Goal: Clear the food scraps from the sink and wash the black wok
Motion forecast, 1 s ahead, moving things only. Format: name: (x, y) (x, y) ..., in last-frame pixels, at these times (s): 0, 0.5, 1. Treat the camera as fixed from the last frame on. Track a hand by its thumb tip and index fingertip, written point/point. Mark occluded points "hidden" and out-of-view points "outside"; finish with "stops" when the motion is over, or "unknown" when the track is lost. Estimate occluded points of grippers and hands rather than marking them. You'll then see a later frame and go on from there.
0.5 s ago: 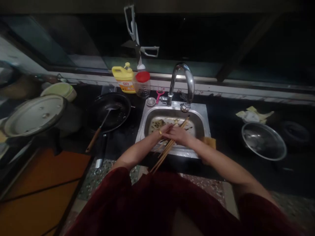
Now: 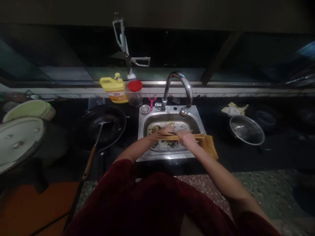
bunch of wooden chopsticks: (181, 137) (192, 115) (194, 114)
orange dishcloth: (210, 147) (210, 147) (181, 128)
left hand: (168, 126)/(171, 123) (169, 116)/(171, 113) (170, 122)/(173, 127)
right hand: (178, 137)/(174, 134) (187, 118)/(187, 118) (187, 108)/(187, 111)

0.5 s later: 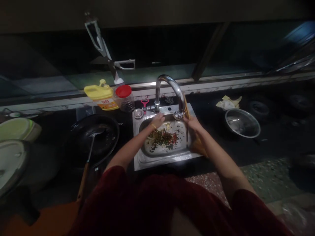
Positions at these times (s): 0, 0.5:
orange dishcloth: (198, 146) (177, 133)
left hand: (163, 119)/(166, 115) (166, 124)/(169, 129)
right hand: (182, 118)/(182, 119) (181, 108)/(181, 112)

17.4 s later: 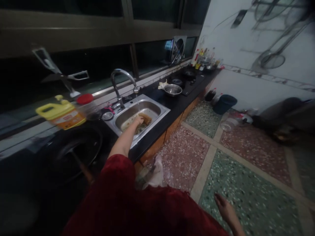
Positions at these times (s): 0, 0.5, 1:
orange dishcloth: (145, 119) (146, 116) (124, 125)
left hand: (144, 121)/(144, 120) (145, 113)/(142, 111) (125, 127)/(121, 124)

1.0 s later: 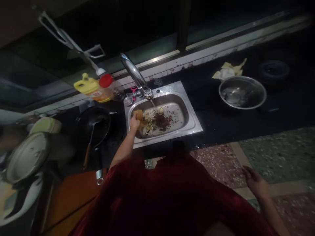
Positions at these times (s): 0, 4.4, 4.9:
orange dishcloth: (138, 116) (184, 69) (184, 69)
left hand: (138, 120)/(137, 113) (163, 119)/(163, 116) (166, 121)/(162, 120)

